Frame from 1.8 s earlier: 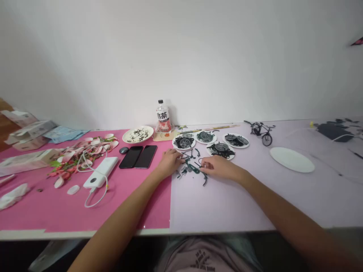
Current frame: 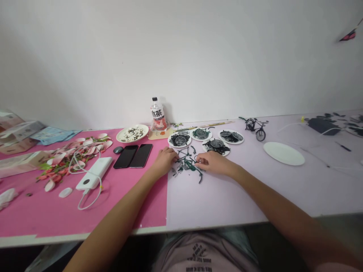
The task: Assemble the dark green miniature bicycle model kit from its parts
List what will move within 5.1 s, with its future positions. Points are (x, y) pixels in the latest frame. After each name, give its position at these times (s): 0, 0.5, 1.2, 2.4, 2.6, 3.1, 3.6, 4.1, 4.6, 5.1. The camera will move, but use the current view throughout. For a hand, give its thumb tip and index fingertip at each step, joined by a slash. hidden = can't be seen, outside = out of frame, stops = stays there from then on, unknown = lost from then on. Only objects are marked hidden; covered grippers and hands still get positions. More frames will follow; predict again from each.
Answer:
dark green miniature bicycle frame: (185, 156) (185, 156) (185, 156) (186, 151) (186, 151) (186, 152) (189, 151) (189, 151) (194, 144) (193, 146)
left hand: (175, 159)/(179, 161) (179, 158)/(177, 161) (178, 158)/(177, 162) (185, 151)/(181, 153) (186, 152)/(182, 154) (187, 153)/(183, 154) (192, 156)/(189, 160) (183, 149)/(188, 160) (182, 165)/(185, 167) (181, 162)/(185, 163)
right hand: (196, 166)/(198, 166) (195, 166)/(199, 167) (195, 166)/(198, 168) (194, 155)/(193, 156) (194, 155)/(193, 155) (193, 157)/(190, 156) (192, 160)/(188, 156) (194, 155)/(191, 152) (201, 144)/(203, 142) (200, 147)/(201, 144)

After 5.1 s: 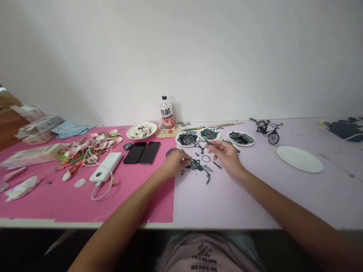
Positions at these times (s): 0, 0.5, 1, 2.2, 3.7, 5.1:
dark green miniature bicycle frame: (201, 146) (196, 153) (197, 154) (198, 155) (197, 156) (189, 158)
left hand: (189, 161)/(192, 162) (191, 152)/(190, 150) (193, 154)/(191, 152) (195, 154)/(194, 152) (194, 156)/(198, 154) (199, 157)/(200, 155)
right hand: (209, 146)/(209, 144) (202, 154)/(200, 150) (202, 154)/(200, 152) (202, 156)/(201, 152) (199, 159)/(197, 154) (199, 160)/(199, 156)

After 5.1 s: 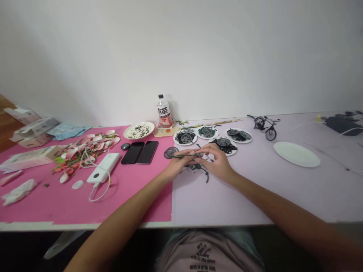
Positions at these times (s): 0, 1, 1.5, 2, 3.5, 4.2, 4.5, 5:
dark green miniature bicycle frame: (187, 156) (187, 159) (187, 159) (174, 153) (170, 146) (170, 144) (171, 141) (172, 148)
left hand: (196, 155)/(198, 154) (195, 157)/(190, 163) (195, 156)/(190, 162) (188, 152)/(182, 155) (180, 147)/(183, 152) (179, 145)/(180, 149) (174, 146)/(169, 153) (172, 151)/(163, 160)
right hand: (196, 158)/(196, 154) (195, 162)/(194, 159) (195, 161)/(193, 159) (212, 144)/(208, 143) (192, 177)/(184, 168) (189, 178)/(182, 174) stops

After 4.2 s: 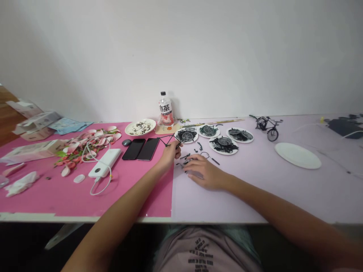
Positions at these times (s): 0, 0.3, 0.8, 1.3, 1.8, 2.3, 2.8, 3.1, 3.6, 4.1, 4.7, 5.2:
dark green miniature bicycle frame: (171, 141) (172, 139) (173, 146) (173, 149) (178, 153) hidden hidden hidden hidden hidden hidden hidden
thin bent black wire part: (178, 165) (178, 165) (179, 170) (179, 177) (180, 180) (186, 181) stops
left hand: (179, 142)/(181, 147) (175, 143)/(169, 150) (173, 149)/(164, 158) (174, 152)/(166, 158) (173, 146)/(169, 153) (186, 153)/(182, 158) (195, 157)/(196, 159) (198, 155)/(196, 156) (194, 150)/(190, 153) (191, 148)/(189, 150) stops
right hand: (189, 176)/(182, 172) (189, 179)/(183, 173) (188, 177)/(183, 174) (189, 175)/(186, 175) (187, 177)/(184, 176) (187, 172)/(184, 172) (197, 154)/(197, 151) (196, 155)/(197, 151) (196, 159)/(195, 160) (188, 177)/(186, 174) (187, 173)/(189, 173) (187, 173)/(189, 173)

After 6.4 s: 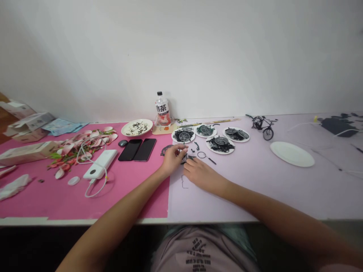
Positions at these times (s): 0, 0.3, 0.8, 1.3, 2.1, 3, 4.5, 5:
thin bent black wire part: (183, 181) (183, 181) (183, 181) hidden hidden (190, 151) (187, 153) (191, 153)
left hand: (188, 149)/(187, 149) (187, 148)/(187, 149) (186, 148)/(186, 147) (187, 148)/(187, 148) (187, 149)/(186, 150) (194, 153)/(194, 157) (191, 152)/(189, 157) (193, 153)/(193, 159)
right hand: (189, 172)/(189, 177) (188, 171)/(189, 174) (182, 193)/(187, 179) (188, 194)/(189, 179) (185, 180)/(184, 186) (196, 153)/(190, 145) (194, 161)/(187, 142) (192, 161)/(193, 139)

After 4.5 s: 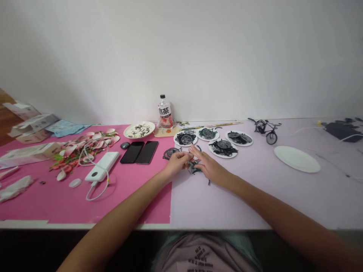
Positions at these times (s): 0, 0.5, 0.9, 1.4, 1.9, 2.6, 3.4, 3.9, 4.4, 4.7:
thin bent black wire part: (190, 156) (194, 156) (194, 159) (193, 158) (193, 158) (179, 148) (179, 149) (181, 150) (184, 152) (184, 154)
left hand: (194, 155)/(192, 160) (196, 156)/(195, 162) (196, 158)/(196, 163) (195, 158)/(192, 162) (195, 159)/(193, 162) (180, 142)/(177, 146) (182, 145)/(179, 147) (182, 147)/(180, 150) (185, 149)/(182, 153) (186, 149)/(184, 155)
right hand: (197, 164)/(190, 145) (195, 165)/(196, 142) (194, 166)/(193, 146) (193, 166)/(189, 151) (190, 170)/(190, 154) (204, 152)/(202, 152) (194, 174)/(195, 173) (206, 156)/(206, 160) (199, 163)/(198, 166) (203, 168)/(200, 166)

